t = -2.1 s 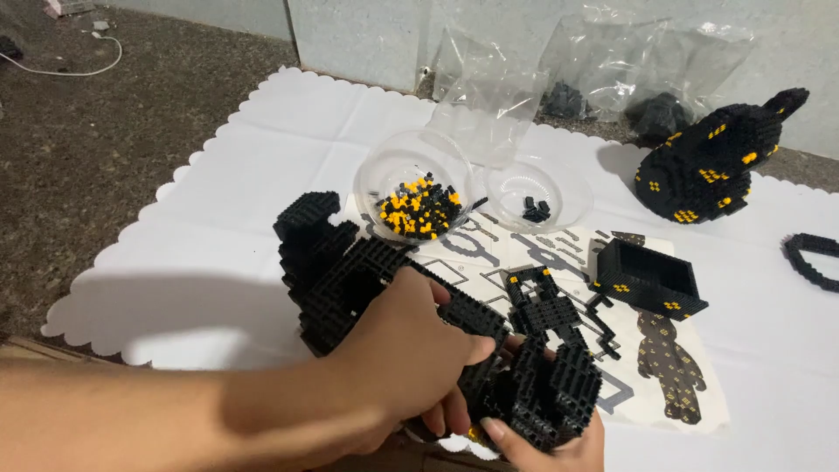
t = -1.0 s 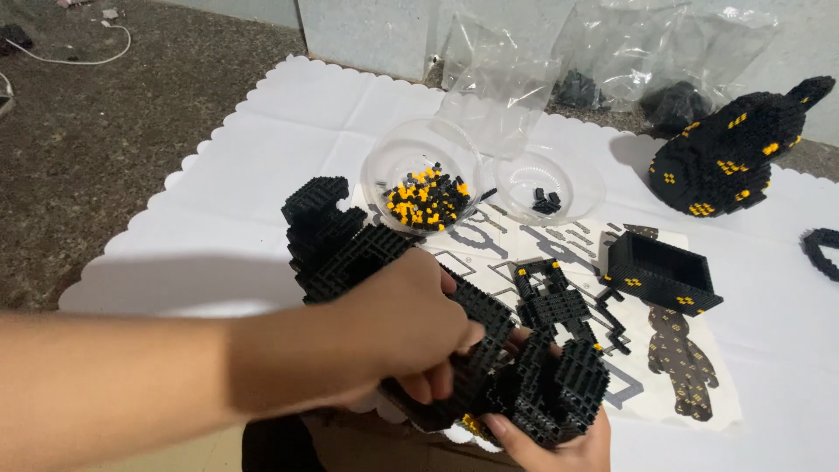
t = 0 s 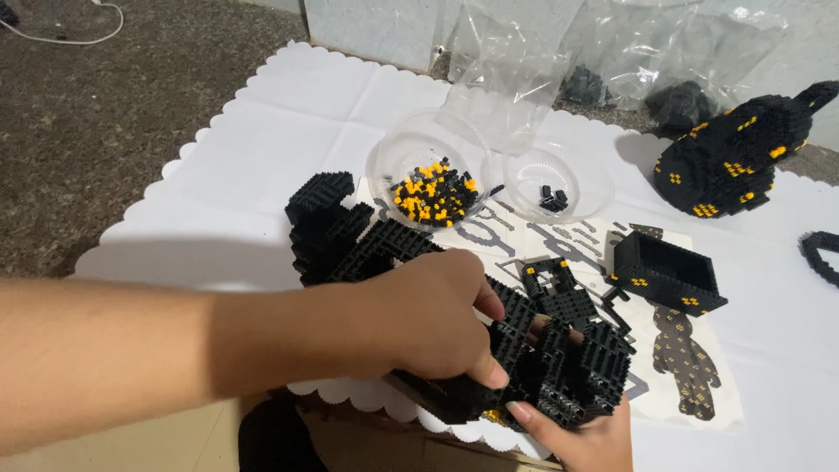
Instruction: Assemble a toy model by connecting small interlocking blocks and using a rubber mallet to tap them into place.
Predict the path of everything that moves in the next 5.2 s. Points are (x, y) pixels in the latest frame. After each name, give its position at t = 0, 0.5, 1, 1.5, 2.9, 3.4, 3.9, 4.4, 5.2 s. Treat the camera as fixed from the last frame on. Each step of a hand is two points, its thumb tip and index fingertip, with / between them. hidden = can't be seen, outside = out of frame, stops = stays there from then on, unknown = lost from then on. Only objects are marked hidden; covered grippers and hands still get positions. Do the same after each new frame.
left hand: (504, 382)/(491, 325) (487, 346)/(490, 326) (508, 358)/(489, 323) (499, 374)/(496, 314) (514, 362)/(487, 312) (506, 314)/(494, 289) (508, 302)/(483, 272) (493, 353)/(478, 295) (472, 353)/(476, 310)
right hand: (512, 404)/(548, 330) (516, 408)/(555, 333) (522, 388)/(553, 322) (522, 387)/(553, 318) (520, 386)/(545, 311) (519, 382)/(547, 309) (518, 384)/(547, 307) (521, 383)/(545, 316) (523, 379)/(553, 314)

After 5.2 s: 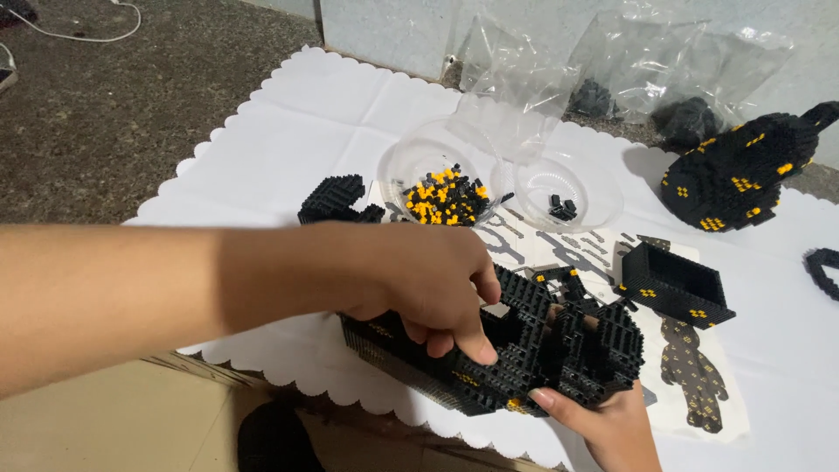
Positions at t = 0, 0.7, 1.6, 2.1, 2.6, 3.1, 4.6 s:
black and yellow block bear torso: (465, 315) (538, 319) (523, 302) (530, 305) (536, 307) (536, 308) (528, 306)
small white mallet: hidden hidden (522, 332) (576, 327) (543, 342) (549, 335) (559, 347)
left hand: (490, 357)/(491, 316) (432, 224)/(416, 222) (510, 370)/(583, 325) (501, 385)/(551, 300) (471, 415)/(532, 321) (479, 413)/(533, 312) (514, 444)/(542, 326)
right hand: (533, 386)/(563, 322) (629, 383)/(666, 314) (569, 400)/(685, 317) (568, 379)/(665, 311) (574, 382)/(667, 314) (570, 380)/(674, 301) (573, 385)/(675, 306)

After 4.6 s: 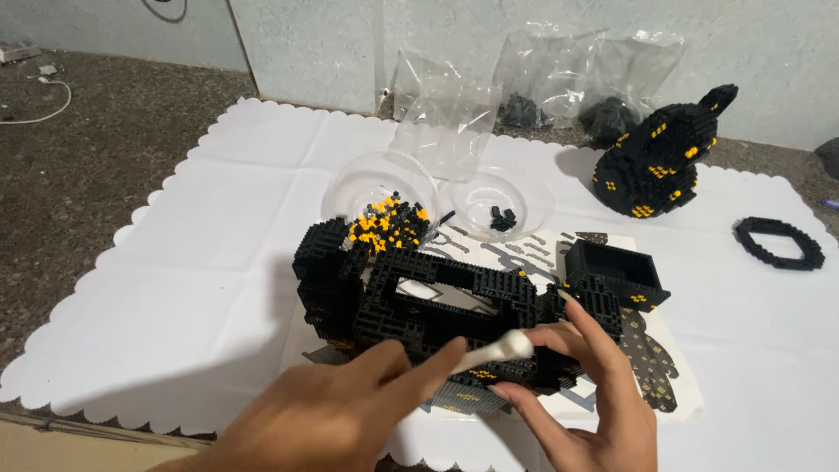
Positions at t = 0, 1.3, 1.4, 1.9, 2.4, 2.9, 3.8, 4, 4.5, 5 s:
black and yellow block bear torso: (448, 323) (445, 331) (440, 331) (431, 325) (440, 322) (442, 320) (454, 325) stops
small white mallet: (472, 358) (367, 294) (342, 305) (290, 303) (276, 284) (306, 238) (438, 241) (475, 247) (530, 281) (508, 328)
left hand: (436, 460)/(457, 340) (268, 380)/(366, 268) (249, 389)/(344, 276) (306, 444)/(317, 293) (259, 372)/(323, 289) (275, 340)/(341, 253) (370, 295)/(452, 241) (401, 303)/(479, 244) (424, 342)/(510, 277) (428, 417)/(489, 320)
right hand: (498, 391)/(569, 301) (494, 391)/(556, 302) (484, 386)/(540, 297) (389, 369)/(410, 246) (396, 366)/(416, 251) (392, 366)/(437, 240) (585, 290)/(566, 242) (569, 303)/(550, 254) (532, 413)/(557, 375) (522, 429)/(544, 407)

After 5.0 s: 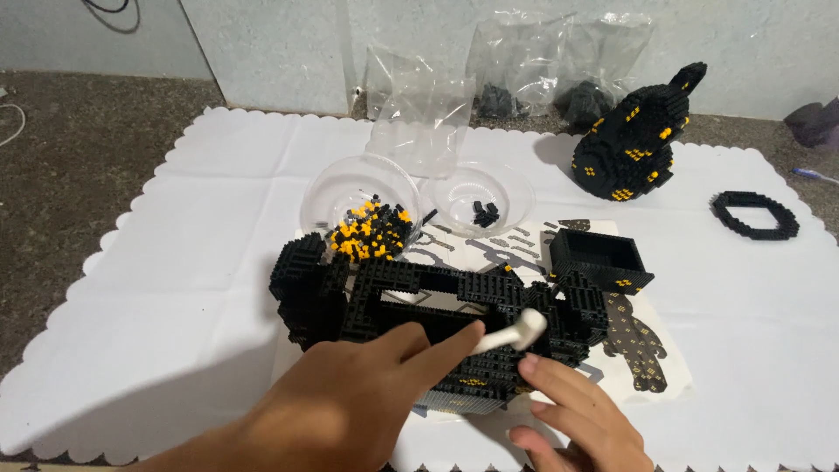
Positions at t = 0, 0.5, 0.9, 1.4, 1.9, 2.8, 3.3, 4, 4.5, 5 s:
black and yellow block bear torso: (435, 330) (435, 334) (435, 335) (444, 334) (463, 333) (443, 331) (448, 329) (420, 318) stops
small white mallet: (488, 342) (498, 339) (457, 356) (325, 307) (185, 344) (190, 342) (190, 342) (190, 342) (190, 342) (374, 375)
left hand: (418, 431)/(473, 327) (454, 457)/(473, 323) (369, 424)/(439, 340) (234, 392)/(322, 310) (170, 365)/(187, 341) (313, 334)/(308, 282) (322, 350)/(300, 287) (325, 352)/(308, 296) (224, 379)/(173, 321) (279, 436)/(345, 383)
right hand: (514, 434)/(534, 409) (514, 434)/(534, 425) (512, 433)/(528, 407) (523, 434)/(532, 410) (554, 384)/(597, 328) (542, 351)/(534, 349) (568, 339)/(534, 356) (507, 333)/(507, 316) (511, 357)/(516, 338) (508, 350)/(515, 328)

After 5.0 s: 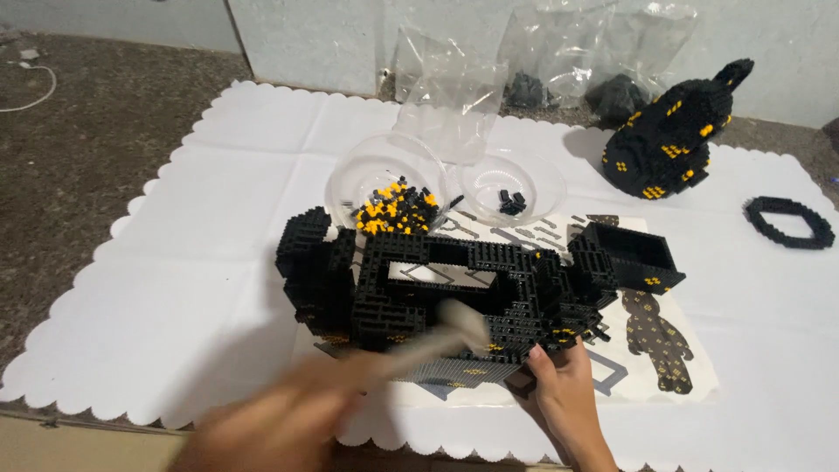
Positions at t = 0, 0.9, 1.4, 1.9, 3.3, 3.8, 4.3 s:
black and yellow block bear torso: (446, 308) (431, 305) (418, 323) (417, 321) (492, 315) (531, 336) (582, 319)
small white mallet: (413, 351) (482, 369) (359, 389) (207, 301) (247, 312) stops
left hand: (310, 406)/(378, 359) (430, 457)/(455, 358) outside/(349, 397) (172, 356)/(191, 337) (410, 430)/(391, 387) (437, 469)/(380, 334) (512, 416)/(477, 229)
right hand: (532, 342)/(538, 321) (515, 362)/(535, 333) (455, 414)/(519, 385) (465, 388)/(522, 342) unknown

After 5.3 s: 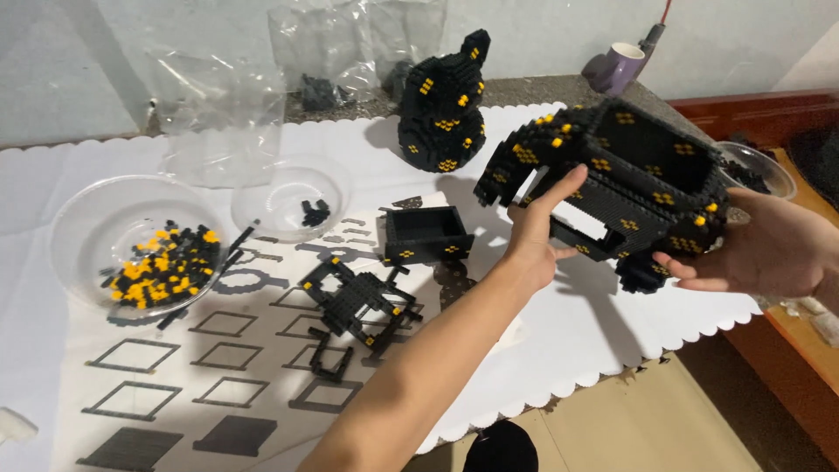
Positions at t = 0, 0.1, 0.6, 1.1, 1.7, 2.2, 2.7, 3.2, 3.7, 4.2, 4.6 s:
black and yellow block bear torso: (619, 190) (617, 195) (601, 207) (596, 216) (594, 202) (598, 193) (588, 206) (584, 210) (584, 210) stops
left hand: (586, 171)/(532, 194) (581, 170)/(547, 191) (568, 169)/(519, 208) (578, 193)/(517, 212) (558, 214)/(530, 205) (565, 197)/(533, 186) (543, 222)/(526, 185) (537, 233)/(524, 187) (544, 238)/(526, 188) (345, 316)/(353, 290) (359, 349)/(356, 267)
right hand: (712, 183)/(662, 221) (713, 183)/(664, 228) (686, 187)/(649, 256) (679, 184)/(648, 246) (680, 164)/(669, 200) (679, 176)/(651, 202) (660, 195)/(643, 228) (648, 196)/(631, 234) (643, 195)/(639, 235) (560, 220)/(564, 191) (369, 365)/(393, 276)

